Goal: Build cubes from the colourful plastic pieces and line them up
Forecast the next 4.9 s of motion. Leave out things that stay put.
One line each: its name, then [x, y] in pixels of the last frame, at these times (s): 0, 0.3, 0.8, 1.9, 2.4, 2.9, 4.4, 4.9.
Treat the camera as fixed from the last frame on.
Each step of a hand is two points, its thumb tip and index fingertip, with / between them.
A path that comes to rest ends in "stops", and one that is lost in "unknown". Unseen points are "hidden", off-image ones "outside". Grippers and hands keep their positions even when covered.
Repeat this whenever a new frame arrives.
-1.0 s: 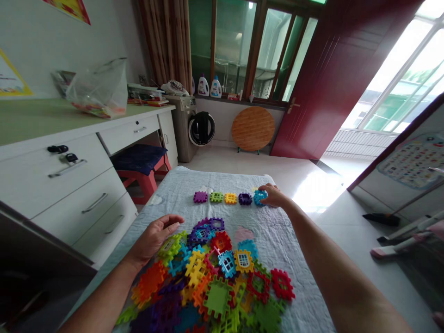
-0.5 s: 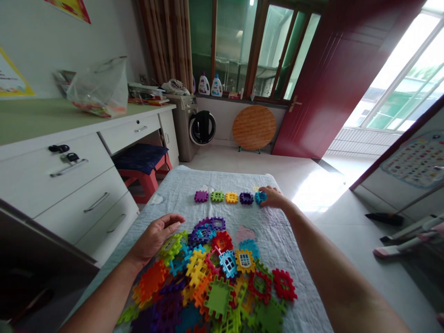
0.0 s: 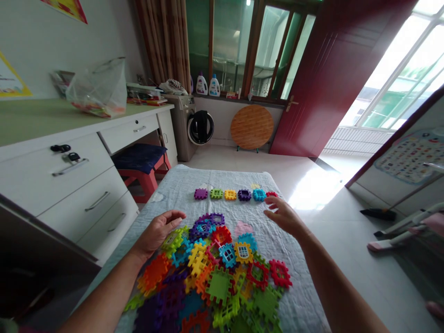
yellow window piece: [243, 252] [243, 252] [243, 252] [243, 252] [246, 249] [247, 251] [249, 225] [249, 225]
light blue window piece: [228, 255] [228, 255] [228, 255] [228, 255] [228, 255] [228, 255] [228, 258] [238, 250]
right hand: [266, 211]/[264, 202] [257, 228]/[254, 224] [257, 228]/[254, 226] [257, 237]/[249, 230] [257, 233]/[256, 234] [248, 261]/[245, 243] [224, 272]/[218, 242] [231, 262]/[226, 263]

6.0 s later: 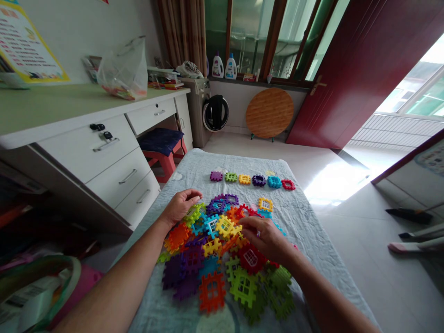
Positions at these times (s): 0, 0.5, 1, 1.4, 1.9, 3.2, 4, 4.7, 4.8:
yellow window piece: [266, 204] [266, 204] [266, 204] [266, 204] [267, 205] [265, 205] [264, 195] [243, 177] [243, 177]
yellow frame piece: hidden [240, 235] [245, 228] [273, 198] [266, 203] [265, 203] [264, 194] [243, 176] [243, 176]
right hand: [244, 231]/[238, 230] [237, 246]/[232, 224] [245, 239]/[240, 220] [273, 205]/[267, 192] [266, 209]/[262, 199] [272, 214]/[265, 197] [262, 200]/[259, 185] [244, 183]/[242, 169] [243, 183]/[241, 169]

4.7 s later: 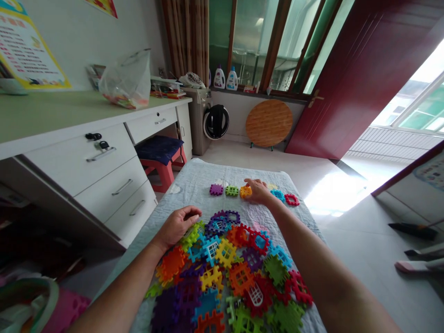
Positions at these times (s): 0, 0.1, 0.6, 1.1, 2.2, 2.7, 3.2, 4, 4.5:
red frame piece: [259, 241] [259, 241] [259, 241] [261, 238] [255, 237] [256, 237] [269, 229] [270, 229] [283, 218]
right hand: [246, 198]/[244, 182] [245, 198]/[243, 182] [261, 235]/[256, 221] [261, 247]/[259, 233] [252, 237]/[249, 231] [253, 246]/[251, 228] [265, 237]/[265, 228] [268, 239]/[264, 223] [282, 226]/[278, 212]

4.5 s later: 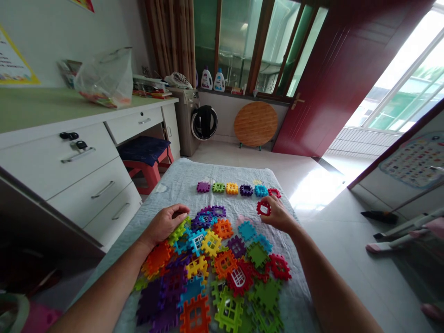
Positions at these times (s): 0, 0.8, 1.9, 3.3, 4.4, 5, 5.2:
light blue window piece: [263, 243] [263, 243] [263, 243] [263, 242] [263, 217] [254, 221] [252, 220]
red frame piece: [264, 208] [274, 190] stops
right hand: [263, 216]/[260, 204] [276, 199]/[271, 187] [263, 238]/[259, 234] [271, 252]/[259, 238] [257, 221]/[261, 209] [251, 230]/[252, 216] [249, 228]/[251, 216]

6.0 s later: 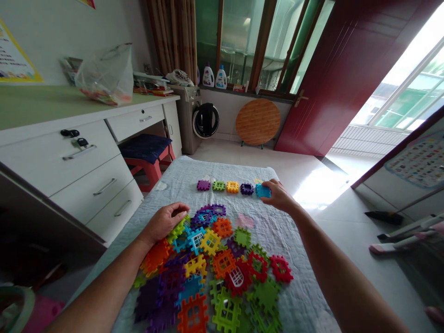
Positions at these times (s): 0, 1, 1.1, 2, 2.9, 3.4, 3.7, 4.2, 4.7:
dark purple frame piece: [218, 210] [218, 210] [218, 210] [218, 210] [213, 199] [206, 212] [204, 213] [204, 215] [193, 198]
left hand: [189, 213]/[190, 212] [188, 212]/[189, 212] [188, 213]/[190, 212] [196, 214]/[198, 208] [213, 210]/[219, 196] [203, 227]/[210, 214] [201, 225]/[210, 213] [203, 226]/[208, 214] [193, 206]/[198, 195]
right hand: [262, 198]/[261, 188] [260, 196]/[257, 181] [257, 206]/[253, 192] [248, 221]/[245, 217] stops

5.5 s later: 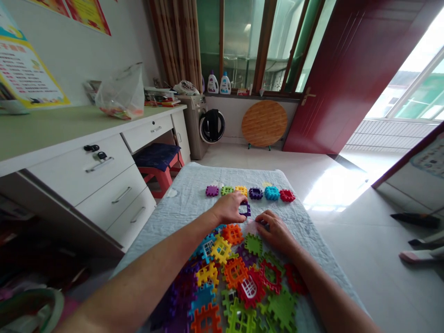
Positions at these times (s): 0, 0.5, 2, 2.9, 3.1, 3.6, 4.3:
dark purple frame piece: [244, 210] [248, 218] [254, 189] stops
left hand: [244, 218]/[247, 206] [222, 211]/[221, 196] [194, 214]/[195, 208] [194, 214]/[194, 208] [194, 214]/[194, 208] [193, 214]/[195, 208] [196, 218]/[197, 212]
right hand: [260, 226]/[256, 223] [260, 226]/[255, 210] [257, 197]/[252, 187] [255, 198]/[253, 189] [254, 198]/[253, 189] [254, 199]/[252, 190] [261, 235]/[256, 221]

